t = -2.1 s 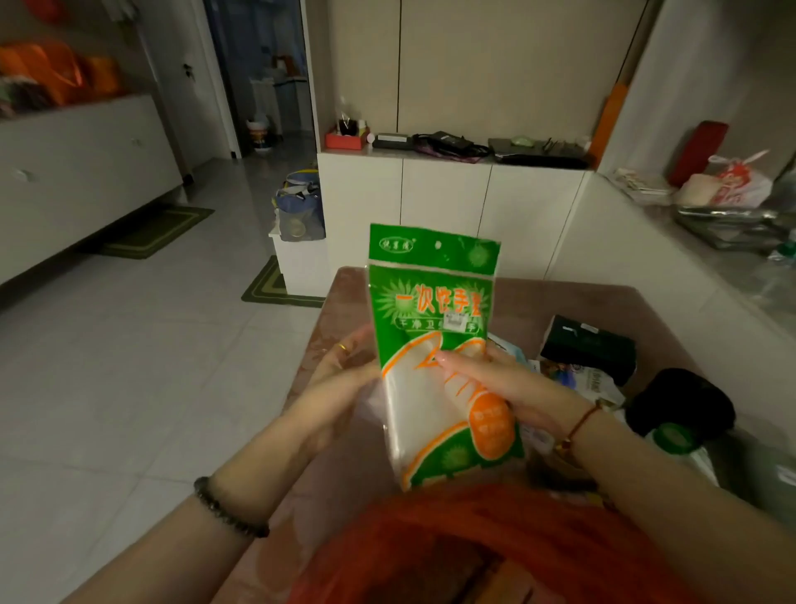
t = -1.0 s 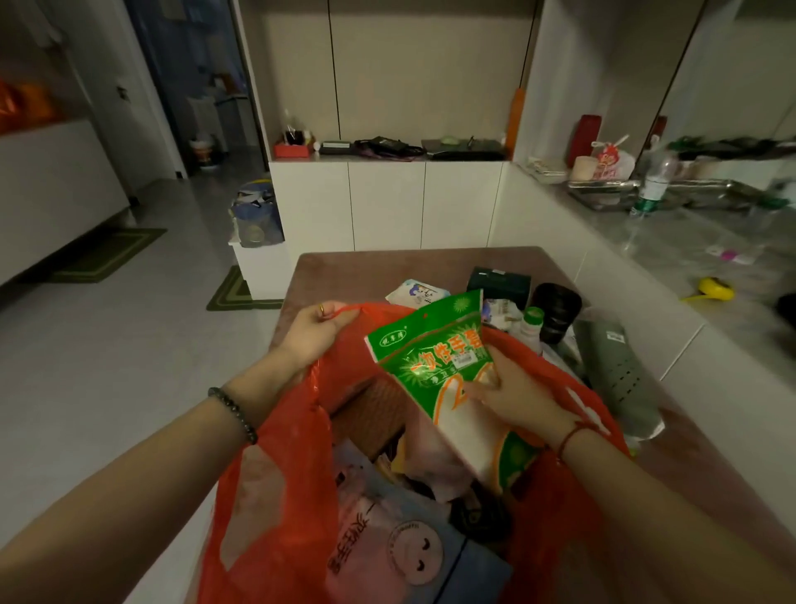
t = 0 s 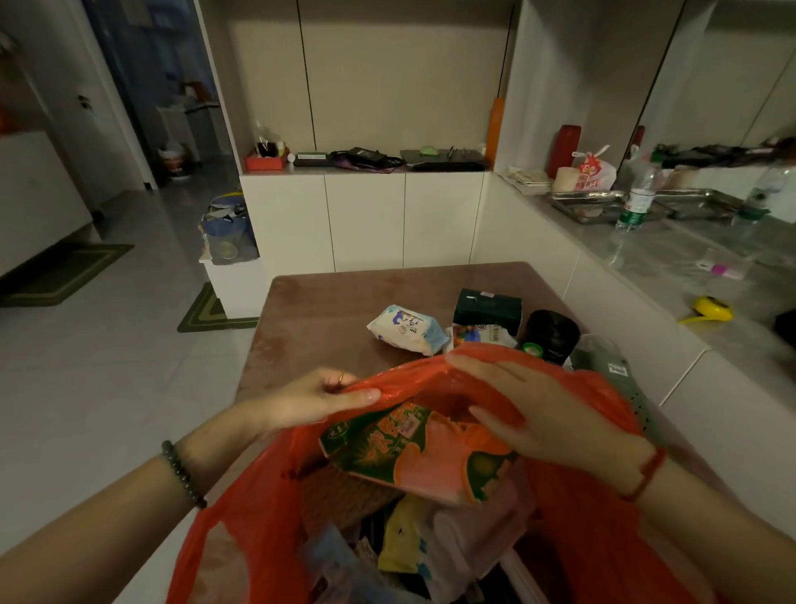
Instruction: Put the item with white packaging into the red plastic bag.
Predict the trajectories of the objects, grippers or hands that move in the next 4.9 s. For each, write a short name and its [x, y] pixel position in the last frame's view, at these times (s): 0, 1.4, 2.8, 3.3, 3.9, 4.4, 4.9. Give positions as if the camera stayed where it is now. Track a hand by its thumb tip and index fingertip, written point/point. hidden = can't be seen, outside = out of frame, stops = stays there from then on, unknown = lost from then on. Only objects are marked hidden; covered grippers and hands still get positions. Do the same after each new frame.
red plastic bag: [417, 492] [409, 595] [422, 574] [405, 539] [419, 505] stops
white bottle with green cap: [532, 352] [456, 451] [314, 450] stops
white and blue baby wipes pack: [408, 329] [408, 329] [408, 329] [408, 329] [408, 329] [409, 330] [395, 311]
left hand: [379, 400]/[380, 417] [319, 519]/[290, 442] [200, 484]/[217, 494] [212, 427]/[223, 440] [261, 328]/[253, 329] [395, 298]/[374, 307] [391, 277]/[366, 308]
right hand: [465, 402]/[443, 344] [481, 447]/[522, 407] unknown

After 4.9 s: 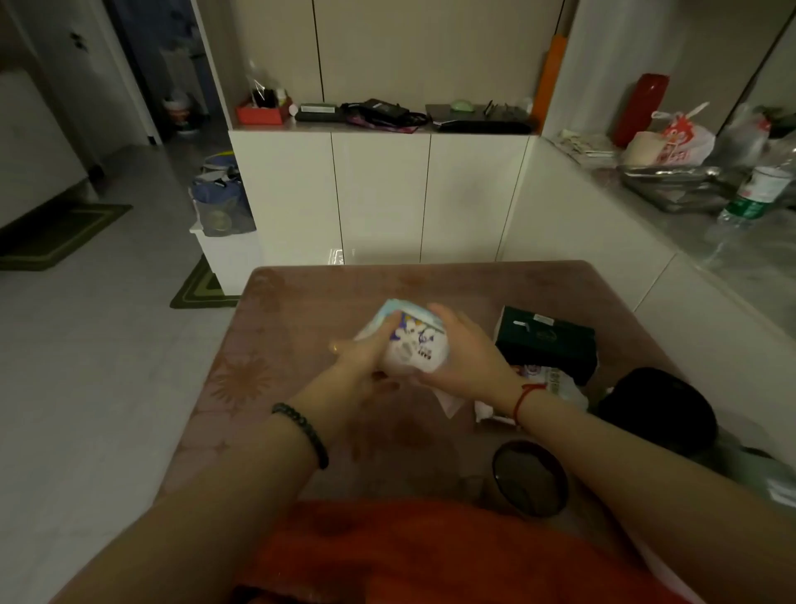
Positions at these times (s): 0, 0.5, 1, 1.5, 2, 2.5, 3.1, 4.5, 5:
red plastic bag: [435, 558] [435, 558] [433, 577] outside outside outside outside outside outside
white and blue baby wipes pack: [410, 342] [410, 524] outside outside outside stops
translucent brown cup with handle: [525, 481] hidden hidden hidden hidden [543, 405] outside outside outside
white packet with colorful print: [541, 389] [541, 389] [541, 389] [541, 389] [541, 389] [541, 389] [541, 389] [513, 393] [521, 376]
left hand: [407, 303]/[367, 337] [364, 473]/[406, 448] [265, 566]/[244, 548] outside [437, 411]/[436, 422] [546, 482]/[515, 357] outside [529, 496]/[539, 492] [453, 594]/[482, 496]
right hand: [400, 369]/[421, 306] outside outside outside [536, 463]/[543, 376] [527, 461]/[546, 359] outside/[692, 603] [522, 429]/[512, 366] [533, 405]/[534, 367]

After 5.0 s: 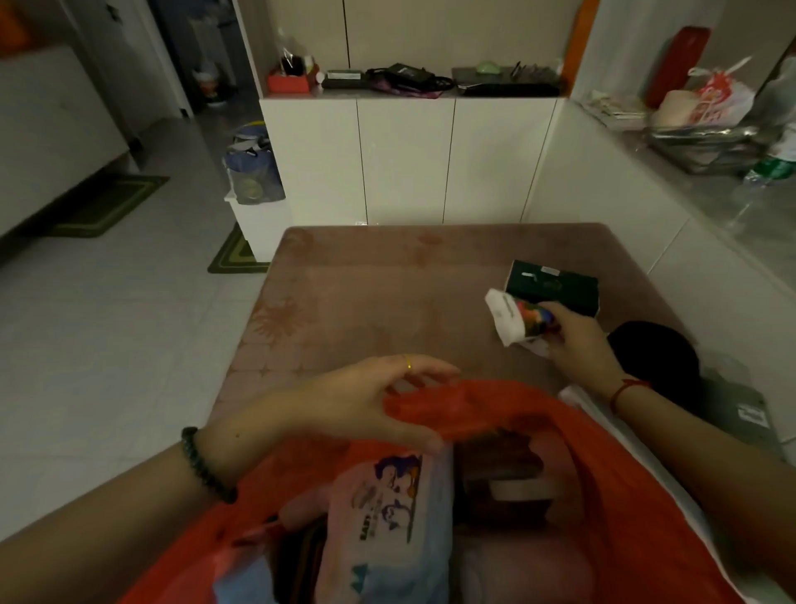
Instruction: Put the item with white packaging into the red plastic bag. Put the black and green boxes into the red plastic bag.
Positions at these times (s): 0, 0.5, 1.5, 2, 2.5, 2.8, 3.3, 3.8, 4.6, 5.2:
red plastic bag: [429, 504] outside outside [411, 410] [399, 406] [415, 520] outside outside outside outside
white packet with colorful print: [525, 320] [487, 382] [313, 476] [313, 476] [313, 476] [313, 476] [313, 476] hidden hidden hidden
dark green tissue pack: [553, 288] [553, 288] [553, 288] [540, 294] [532, 291] [522, 243] [355, 476] [239, 591] [255, 547] [255, 547]
gray-green perforated holder: [740, 417] [740, 417] [740, 417] [740, 417] [740, 417] [740, 417] [740, 417] [740, 417] [740, 417] [795, 399]
left hand: [443, 439]/[469, 375] [287, 416]/[275, 417] [337, 381]/[337, 398] [373, 324]/[355, 349] [366, 321]/[356, 344] [328, 366]/[313, 329] [265, 478]/[268, 468] [182, 481]/[194, 451] [659, 539]/[670, 410] outside/[709, 358]
right hand: [529, 338]/[533, 307] [474, 448]/[490, 421] [417, 394]/[395, 359] [542, 326]/[547, 259] [523, 315]/[538, 248] [496, 285]/[550, 121] [343, 580]/[373, 432] outside/[240, 567] outside outside

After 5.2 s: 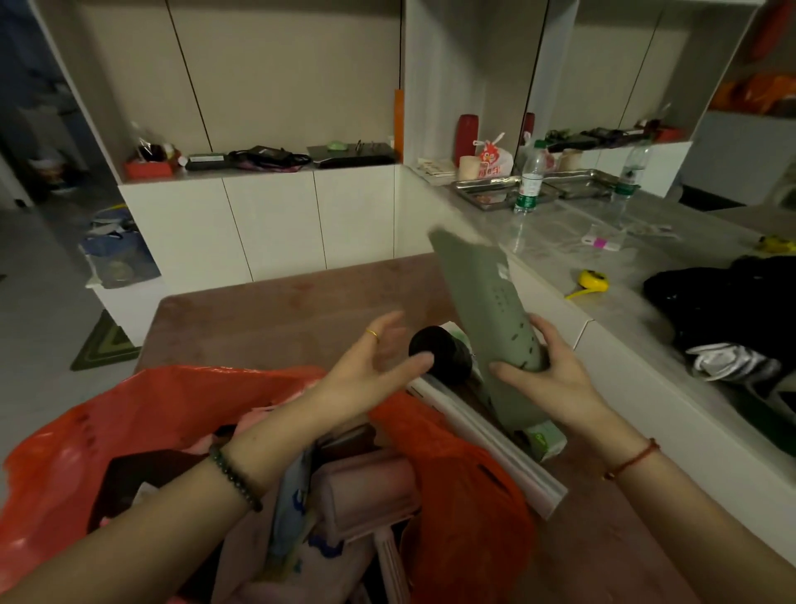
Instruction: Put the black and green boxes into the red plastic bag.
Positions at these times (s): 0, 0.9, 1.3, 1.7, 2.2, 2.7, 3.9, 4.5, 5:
red plastic bag: [280, 492] [269, 583] [271, 590] [252, 585] [257, 564] [257, 557] [283, 489] [300, 468] [299, 473]
gray-green perforated holder: [491, 326] [291, 523] [246, 564] [334, 496] [319, 539] [325, 452] stops
white plastic wrap roll: [491, 446] [491, 446] [491, 446] [491, 446] [491, 446] [491, 446] [491, 446] [479, 431] [552, 272]
left hand: [441, 355]/[411, 306] [312, 568]/[332, 430] [264, 594]/[320, 487] [361, 496]/[373, 423] outside [64, 493]/[53, 501] [114, 411]/[123, 406] [135, 401]/[143, 399] [128, 402]/[135, 400]
right hand: [491, 365]/[518, 311] [479, 433]/[467, 429] [478, 337]/[466, 339] [471, 318]/[463, 328] [470, 293]/[472, 300] [402, 496]/[411, 484] [434, 388]/[434, 387] [472, 453]/[480, 404] [537, 297]/[547, 269]

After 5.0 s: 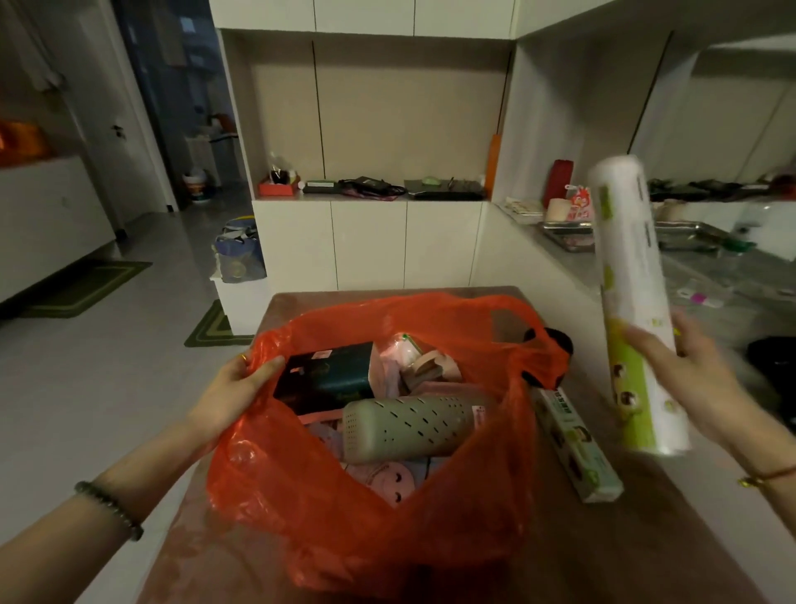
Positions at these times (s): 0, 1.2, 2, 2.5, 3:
red plastic bag: [386, 442] [409, 444] [386, 444] stops
white plastic wrap roll: [637, 305] [385, 417] [407, 431] stops
black trash bag roll: [550, 352] [550, 352] [550, 344] [554, 291] [435, 238]
left hand: [284, 353]/[284, 355] [270, 338]/[268, 344] [560, 303]/[534, 282] [570, 307]/[533, 260] [447, 259]/[415, 203]
right hand: [619, 323]/[631, 301] [382, 415]/[366, 392] [539, 336]/[565, 305] [536, 303]/[561, 266] [412, 278]/[437, 202]

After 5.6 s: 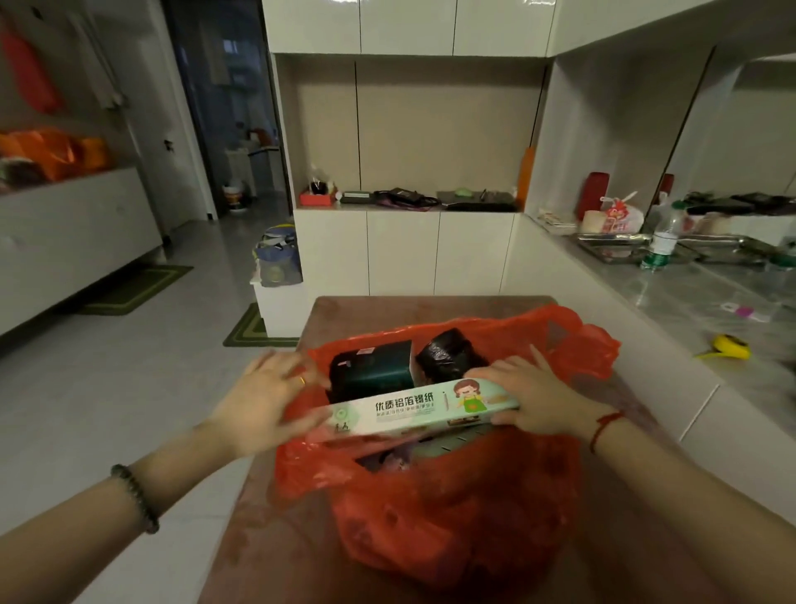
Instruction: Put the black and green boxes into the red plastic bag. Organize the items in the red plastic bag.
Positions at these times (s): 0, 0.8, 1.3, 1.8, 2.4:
red plastic bag: [442, 455] [438, 452] [453, 437] [439, 399] [460, 406]
long light green foil box: [420, 408] [477, 397] stops
left hand: [329, 418]/[326, 391] [302, 376]/[314, 389] [345, 313]/[348, 315] [331, 255]/[332, 249] [367, 279]/[362, 294]
right hand: [487, 416]/[463, 368] [604, 367]/[602, 360] [570, 309]/[570, 321] [578, 231]/[578, 232] [591, 295]/[588, 298]

